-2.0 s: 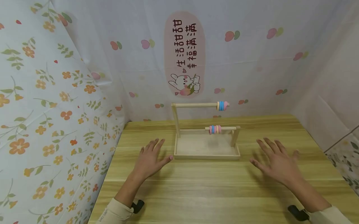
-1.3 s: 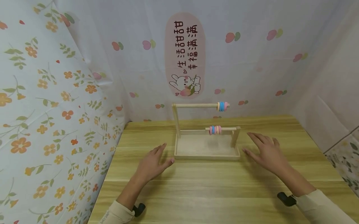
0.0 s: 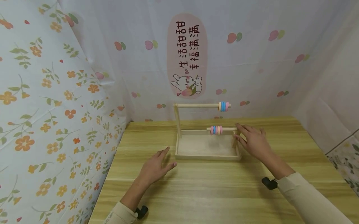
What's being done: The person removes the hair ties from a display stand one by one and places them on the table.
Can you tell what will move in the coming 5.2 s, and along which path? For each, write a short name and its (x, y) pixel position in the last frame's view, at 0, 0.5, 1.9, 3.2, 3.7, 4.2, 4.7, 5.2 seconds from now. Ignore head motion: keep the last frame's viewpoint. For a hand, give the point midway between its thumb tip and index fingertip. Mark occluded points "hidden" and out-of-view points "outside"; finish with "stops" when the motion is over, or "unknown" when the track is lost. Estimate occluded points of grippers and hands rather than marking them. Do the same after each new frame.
left hand: (174, 156) (175, 155) (187, 146) (198, 137) (203, 134) (207, 133) (211, 129) (214, 130)

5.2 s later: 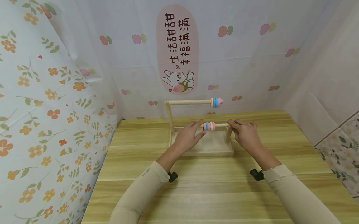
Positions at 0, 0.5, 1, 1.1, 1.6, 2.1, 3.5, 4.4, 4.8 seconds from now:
coral pink hair tie: (205, 126) (205, 127) (204, 127) (203, 126) (200, 126) (196, 128) (183, 151) (177, 167) (176, 170)
left hand: (207, 126) (208, 126) (206, 126) (205, 126) (203, 126) (200, 127) (186, 152) (180, 169) (180, 171)

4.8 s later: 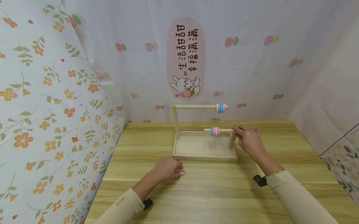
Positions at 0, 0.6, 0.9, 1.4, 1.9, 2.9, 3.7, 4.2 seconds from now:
left hand: (184, 173) (185, 176) (185, 177) (187, 174) (189, 165) (195, 145) (198, 136) (203, 133)

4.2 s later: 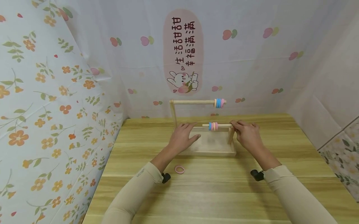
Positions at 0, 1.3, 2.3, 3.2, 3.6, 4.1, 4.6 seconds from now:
blue hair tie: (210, 126) (210, 126) (206, 125) (191, 131) (189, 145) (195, 160) (194, 166)
left hand: (201, 129) (213, 126) (210, 125) (195, 132) (194, 146) (198, 160) (199, 168)

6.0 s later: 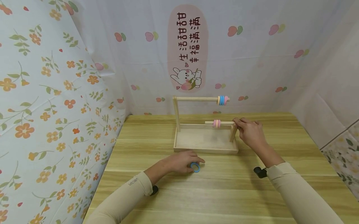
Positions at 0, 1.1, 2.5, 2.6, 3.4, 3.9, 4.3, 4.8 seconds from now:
left hand: (201, 167) (201, 163) (205, 129) (205, 128) (213, 125) (216, 124) stops

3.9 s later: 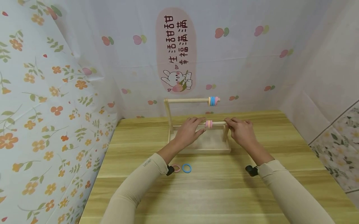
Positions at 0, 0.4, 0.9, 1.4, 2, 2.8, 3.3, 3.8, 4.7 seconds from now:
light pink hair tie: (207, 124) (207, 124) (207, 125) (205, 124) (202, 125) (195, 125) (192, 126) (191, 129) (193, 141)
left hand: (208, 124) (209, 124) (209, 124) (207, 124) (205, 124) (200, 123) (198, 126) (196, 130) (198, 141)

